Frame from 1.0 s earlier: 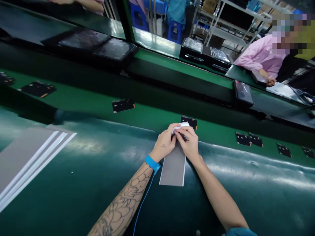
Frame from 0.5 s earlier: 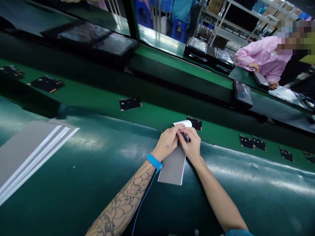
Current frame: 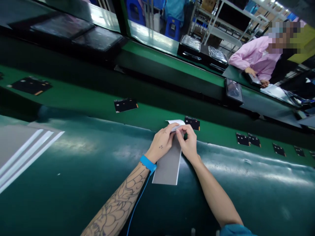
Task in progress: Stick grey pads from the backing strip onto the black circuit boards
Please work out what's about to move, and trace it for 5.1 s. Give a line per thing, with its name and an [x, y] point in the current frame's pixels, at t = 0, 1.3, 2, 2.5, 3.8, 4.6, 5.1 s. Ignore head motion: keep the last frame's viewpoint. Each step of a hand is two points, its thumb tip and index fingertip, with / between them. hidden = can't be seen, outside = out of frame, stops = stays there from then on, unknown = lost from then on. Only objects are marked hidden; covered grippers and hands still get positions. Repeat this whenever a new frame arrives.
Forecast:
backing strip of grey pads: [169, 158] [172, 154] [173, 156] [173, 155] [173, 155] [174, 153] [173, 153]
right hand: [181, 129]/[179, 130] [190, 126]/[188, 123] [178, 131]/[176, 130] [177, 131]/[176, 132] [216, 119]/[217, 120] [178, 130]/[176, 130] [178, 130]/[177, 130]

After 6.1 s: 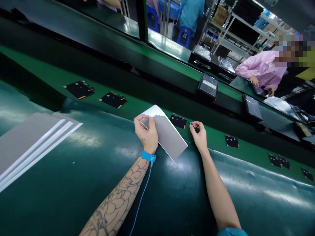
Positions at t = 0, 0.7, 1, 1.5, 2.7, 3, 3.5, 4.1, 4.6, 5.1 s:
backing strip of grey pads: [166, 133] [170, 146] [170, 147] [171, 145] [173, 143] [172, 143] [175, 143] [168, 144] [175, 145] [174, 144]
left hand: [152, 119]/[150, 118] [166, 123]/[167, 121] [167, 124]/[168, 121] [168, 123]/[169, 121] [170, 123]/[167, 119] [168, 122]/[170, 120] [173, 126]/[170, 120] [172, 124]/[174, 123] stops
right hand: [191, 125]/[192, 124] [189, 120]/[189, 122] [194, 118]/[196, 119] [177, 125]/[175, 123] [185, 123]/[184, 124] [203, 123]/[203, 124] [200, 127]/[199, 129] [186, 124]/[185, 122] [182, 125]/[180, 123] [180, 127]/[178, 124]

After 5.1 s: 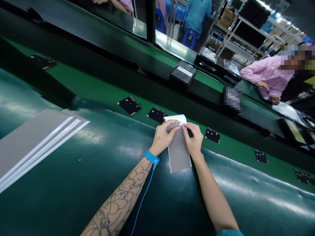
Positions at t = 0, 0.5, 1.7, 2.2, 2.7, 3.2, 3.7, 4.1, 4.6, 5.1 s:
backing strip of grey pads: [178, 146] [179, 146] [175, 150] [175, 151] [175, 148] [167, 134] [167, 136] [168, 136] [172, 142] [173, 146]
left hand: [178, 127]/[180, 123] [179, 129]/[177, 120] [178, 132]/[184, 124] [178, 131]/[185, 125] [178, 130]/[178, 123] [154, 116]/[151, 112] [161, 117]/[158, 113] [161, 117]/[158, 114] [169, 122]/[168, 120] [173, 126]/[175, 125]
right hand: [185, 128]/[182, 126] [185, 128]/[184, 125] [182, 128]/[182, 128] [182, 129]/[182, 130] [191, 124]/[191, 124] [186, 131]/[188, 119] [190, 122]/[190, 123] [192, 123]/[192, 125] [195, 121]/[196, 121] [178, 126]/[176, 126]

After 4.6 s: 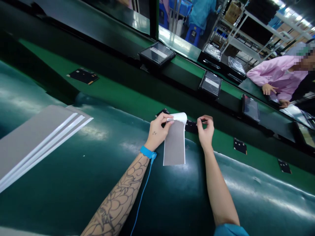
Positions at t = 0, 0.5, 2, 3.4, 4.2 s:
backing strip of grey pads: [175, 140] [176, 145] [177, 146] [176, 147] [174, 141]
left hand: [172, 121]/[171, 118] [176, 125]/[178, 123] [177, 125]/[177, 124] [177, 126]/[178, 124] [172, 121]/[172, 119]
right hand: [198, 120]/[199, 120] [181, 125]/[179, 124] [210, 124]/[210, 124] [189, 124]/[188, 125] [195, 136]/[198, 123]

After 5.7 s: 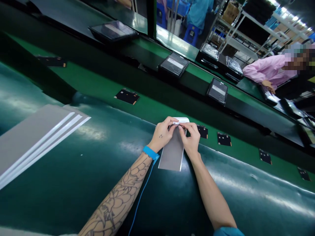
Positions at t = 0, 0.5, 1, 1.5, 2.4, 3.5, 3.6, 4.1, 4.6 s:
backing strip of grey pads: [173, 146] [174, 150] [176, 145] [174, 146] [177, 148] [177, 149] [178, 148] [154, 122] [157, 125]
left hand: [175, 125]/[178, 123] [176, 128]/[180, 125] [177, 125]/[180, 124] [177, 126]/[179, 123] [179, 126]/[180, 125] [180, 127]/[181, 126] [179, 126]/[181, 125] [140, 105]/[137, 103] [145, 107]/[141, 105]
right hand: [180, 127]/[178, 125] [179, 128]/[178, 129] [211, 127]/[211, 129] [209, 132]/[209, 133] [184, 127]/[182, 125] [193, 124]/[193, 126] [198, 122]/[198, 123] [162, 117]/[171, 100] [178, 112]/[178, 111]

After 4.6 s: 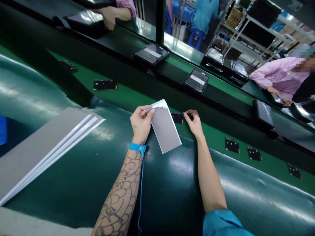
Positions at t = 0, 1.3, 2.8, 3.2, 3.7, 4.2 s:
backing strip of grey pads: [165, 127] [170, 136] [168, 133] [168, 135] [169, 140] [170, 141]
left hand: [154, 110]/[150, 108] [165, 116]/[166, 114] [163, 115]/[162, 112] [165, 116]/[164, 113] [169, 119]/[171, 117] [169, 120]/[172, 117]
right hand: [184, 115]/[184, 113] [168, 117]/[166, 116] [193, 120]/[195, 118] [176, 117]/[175, 113] [170, 119]/[169, 118] [171, 119]/[171, 120]

